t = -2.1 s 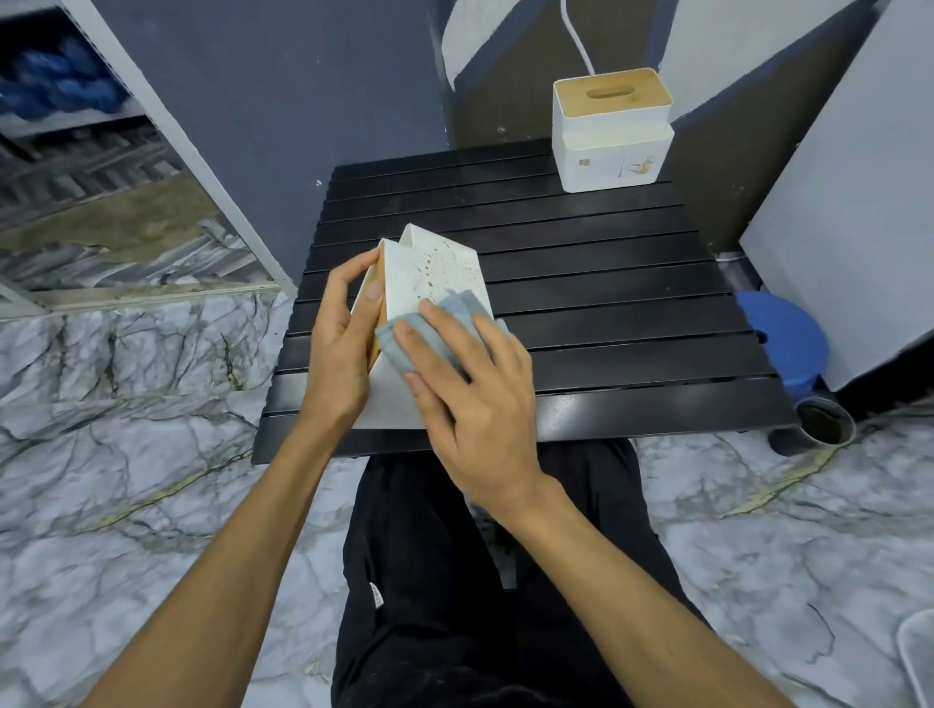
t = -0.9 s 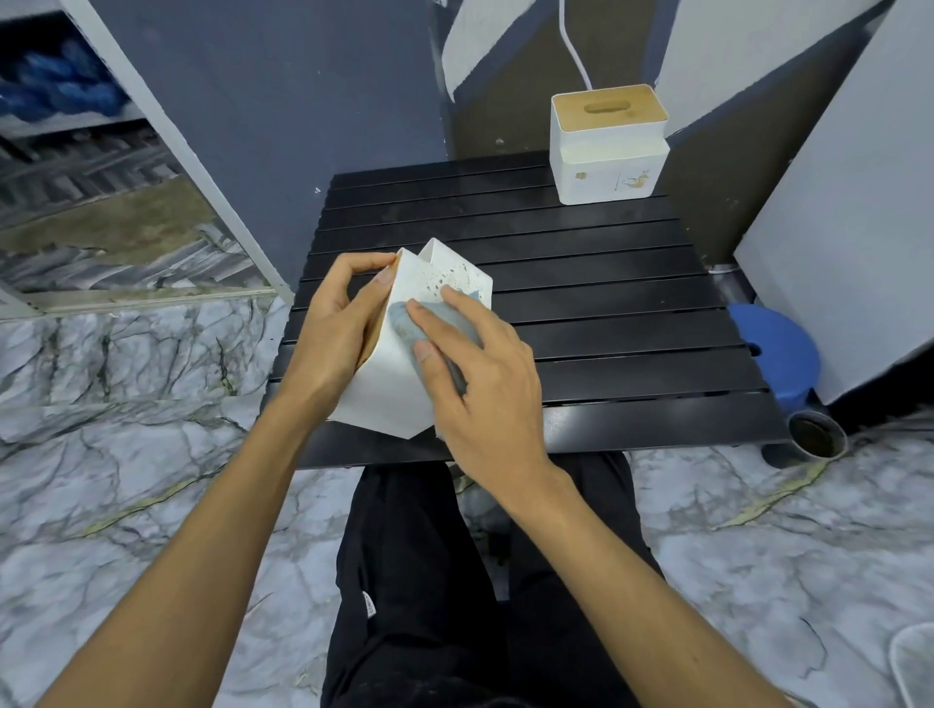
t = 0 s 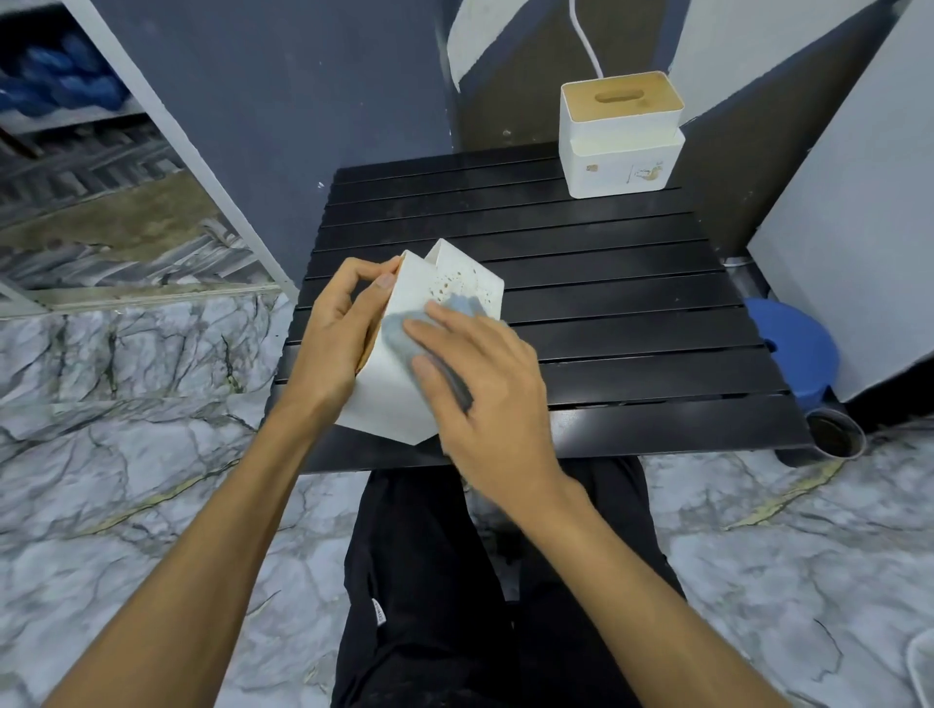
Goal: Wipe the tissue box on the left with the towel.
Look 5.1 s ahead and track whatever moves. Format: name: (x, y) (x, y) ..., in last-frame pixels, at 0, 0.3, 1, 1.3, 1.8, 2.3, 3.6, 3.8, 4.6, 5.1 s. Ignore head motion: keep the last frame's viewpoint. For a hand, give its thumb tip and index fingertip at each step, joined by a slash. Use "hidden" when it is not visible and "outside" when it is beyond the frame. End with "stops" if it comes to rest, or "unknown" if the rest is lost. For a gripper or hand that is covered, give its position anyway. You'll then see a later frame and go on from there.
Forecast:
white tissue box with wooden lid: (409, 345) (409, 345) (414, 349) (417, 348) (418, 347) (411, 346) (398, 348) (388, 351) (404, 354) (410, 354)
light blue towel: (435, 337) (454, 344) (448, 304) (452, 317) (450, 294) (455, 323) (445, 312) (427, 317) (474, 340) (475, 360)
left hand: (391, 274)/(402, 287) (387, 273)/(398, 287) (396, 279)/(408, 288) (400, 279)/(410, 289) (401, 280)/(414, 288) (385, 278)/(398, 284) (376, 270)/(385, 304) (354, 263)/(371, 297) (367, 337)/(357, 294) (358, 320)/(365, 285)
right hand: (424, 351)/(415, 322) (445, 357)/(437, 330) (435, 309)/(420, 272) (440, 321)/(424, 283) (445, 295)/(429, 260) (444, 330)/(429, 294) (436, 326)/(421, 289) (419, 335)/(404, 295) (462, 351)/(459, 305) (452, 374)/(444, 332)

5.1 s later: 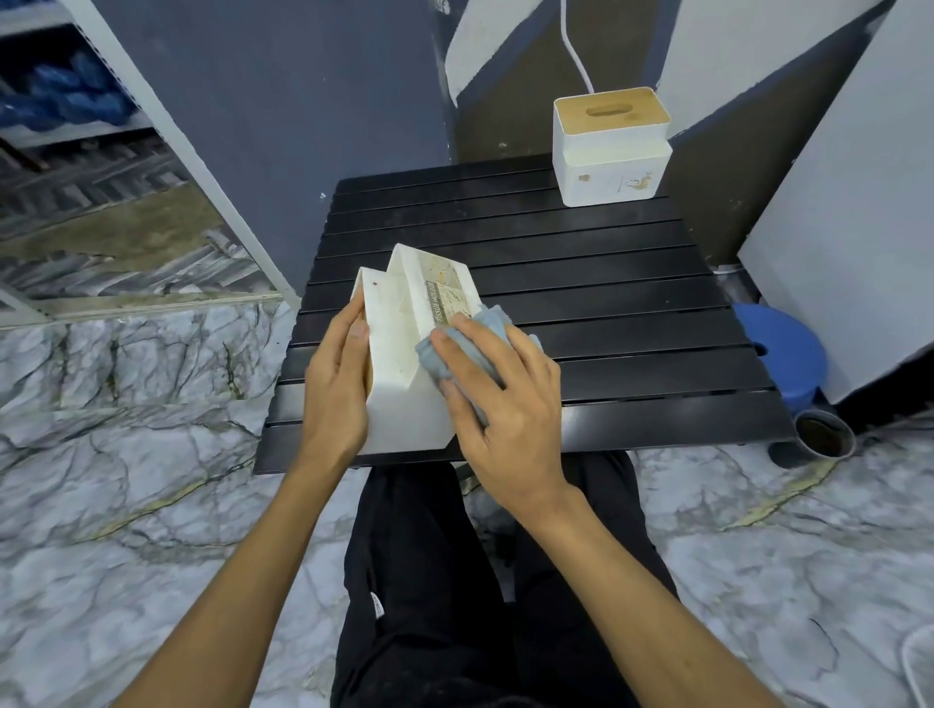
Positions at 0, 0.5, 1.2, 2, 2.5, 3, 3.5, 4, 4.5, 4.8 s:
light blue towel: (473, 355) (468, 365) (477, 333) (452, 340) (450, 331) (448, 311) (462, 327) (450, 317) (459, 314) (476, 285)
left hand: (361, 319)/(368, 287) (365, 324)/(370, 287) (379, 324)/(386, 286) (375, 330)/(384, 289) (373, 330)/(382, 293) (369, 297)/(375, 270) (376, 297)/(392, 274) (377, 292)/(394, 274) (376, 296)/(397, 276) (387, 292)/(406, 273)
right hand: (451, 368)/(443, 328) (447, 378)/(441, 333) (473, 323)/(456, 297) (439, 345)/(432, 312) (441, 334)/(428, 304) (445, 317)/(428, 287) (458, 332)/(446, 300) (446, 321)/(433, 290) (458, 318)/(441, 288) (481, 283)/(465, 256)

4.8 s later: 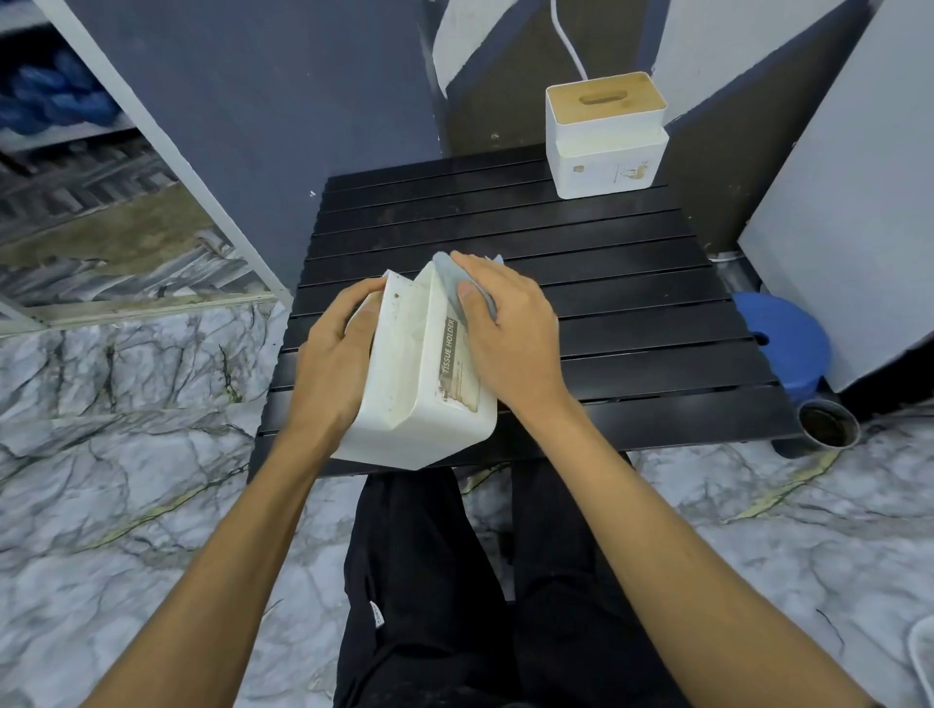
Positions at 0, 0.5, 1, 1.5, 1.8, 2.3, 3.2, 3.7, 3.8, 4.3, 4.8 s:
white tissue box with wooden lid: (413, 368) (421, 372) (419, 378) (433, 382) (405, 372) stops
light blue towel: (467, 286) (478, 285) (481, 306) (505, 314) (465, 291) (473, 335) (459, 351) (458, 353) (460, 340) (451, 341) (455, 353)
left hand: (375, 297)/(393, 276) (389, 293)/(407, 277) (392, 299)/(410, 283) (409, 299)/(428, 283) (413, 299)/(426, 275) (419, 319)/(414, 296) (416, 330)/(411, 299) stops
right hand: (472, 285)/(455, 256) (485, 273)/(457, 249) (470, 262)/(432, 261) (484, 259)/(452, 265) (466, 271)/(455, 273) (461, 325)/(461, 289) (452, 369)/(457, 325) (450, 364)/(453, 325) (452, 342)/(457, 304) (456, 341)/(462, 306) (451, 359)/(449, 329)

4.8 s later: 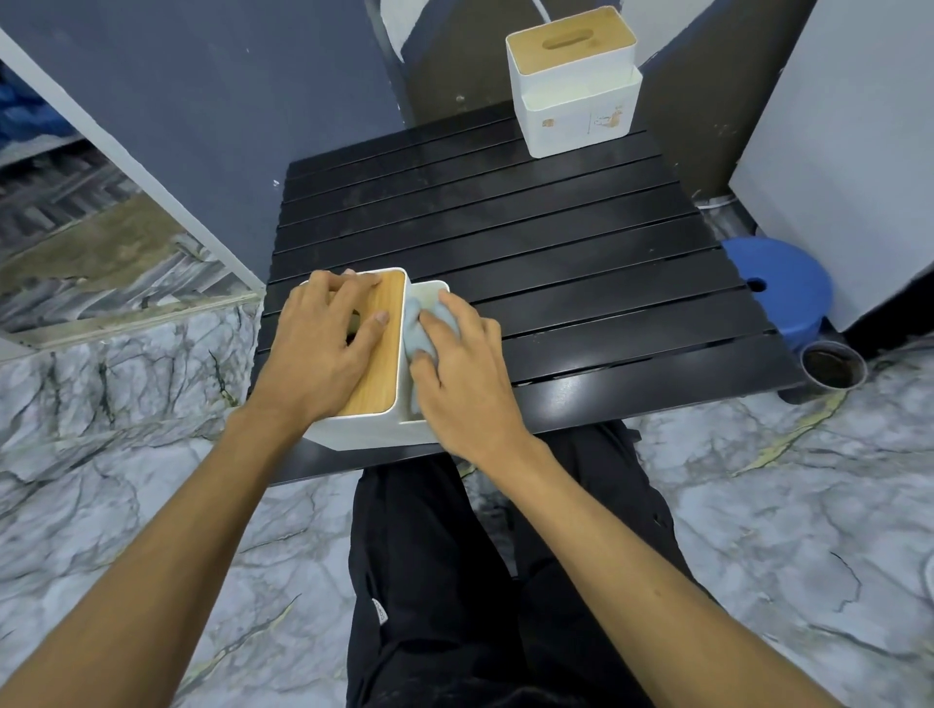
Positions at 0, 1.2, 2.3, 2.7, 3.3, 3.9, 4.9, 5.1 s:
light blue towel: (428, 336) (426, 342) (420, 406) (415, 407) (415, 355) (414, 341) (410, 278) (407, 276)
right hand: (423, 343)/(420, 310) (425, 336)/(419, 312) (419, 400)/(415, 365) (418, 402)/(416, 365) (419, 336)/(415, 323) (410, 335)/(411, 325) (409, 269)/(405, 256) (412, 253)/(397, 259)

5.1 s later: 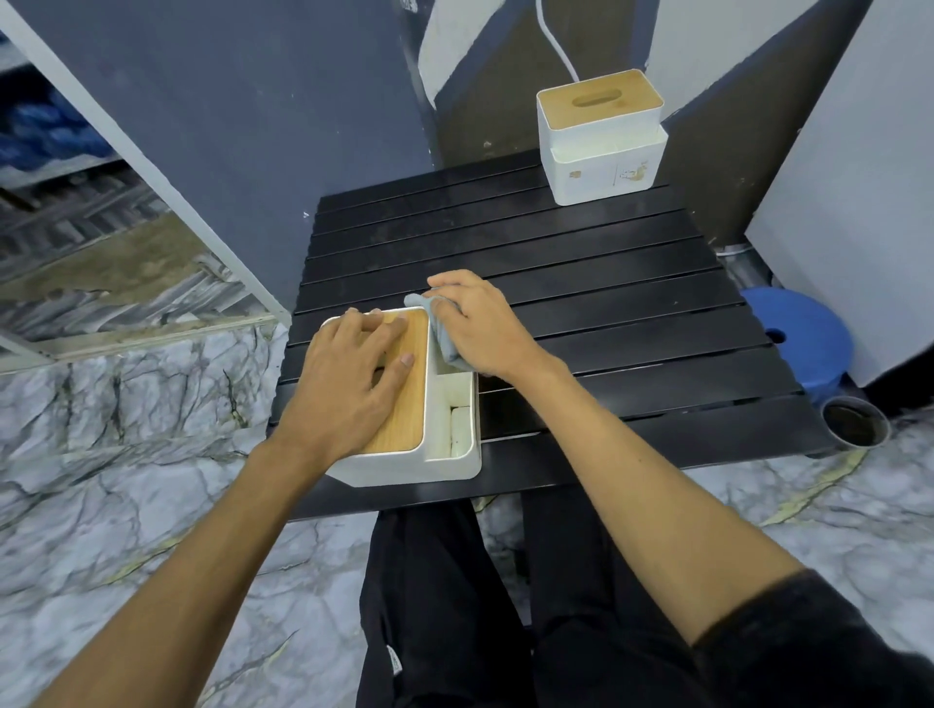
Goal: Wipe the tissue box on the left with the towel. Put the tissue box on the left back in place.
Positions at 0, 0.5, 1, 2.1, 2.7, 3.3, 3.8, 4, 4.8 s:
white tissue box with wooden lid: (398, 397) (397, 397) (392, 398) (402, 400) (435, 392) (448, 382) (439, 375) (439, 377) (370, 293)
light blue towel: (441, 324) (446, 335) (446, 397) (580, 369) (622, 380) (643, 389) stops
left hand: (406, 350)/(402, 321) (405, 346)/(400, 323) (405, 346)/(398, 320) (412, 348)/(411, 317) (451, 344)/(455, 308) (462, 340)/(459, 296) (462, 426)/(429, 364) (452, 435)/(415, 371) (362, 333)/(334, 288)
right hand: (443, 298)/(427, 302) (448, 324)/(440, 304) (439, 408)/(439, 374) (580, 363)/(573, 336) (583, 379)/(595, 345) (483, 419)/(494, 315) (462, 420)/(489, 335) (468, 427)/(486, 344) (404, 326)/(401, 274)

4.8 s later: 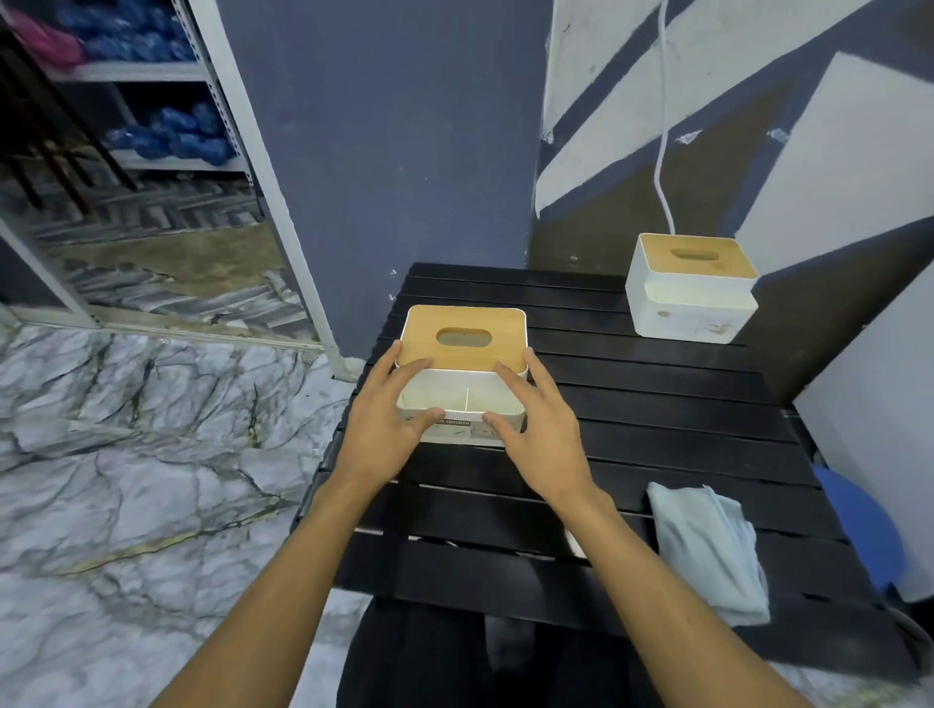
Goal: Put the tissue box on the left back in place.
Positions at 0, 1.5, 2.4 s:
white tissue box with wooden lid: (463, 374) (453, 266) (452, 267)
left hand: (442, 409)/(429, 359) (427, 283)/(424, 247) (428, 285)/(424, 250)
right hand: (486, 414)/(497, 365) (468, 284)/(480, 252) (467, 287)/(477, 253)

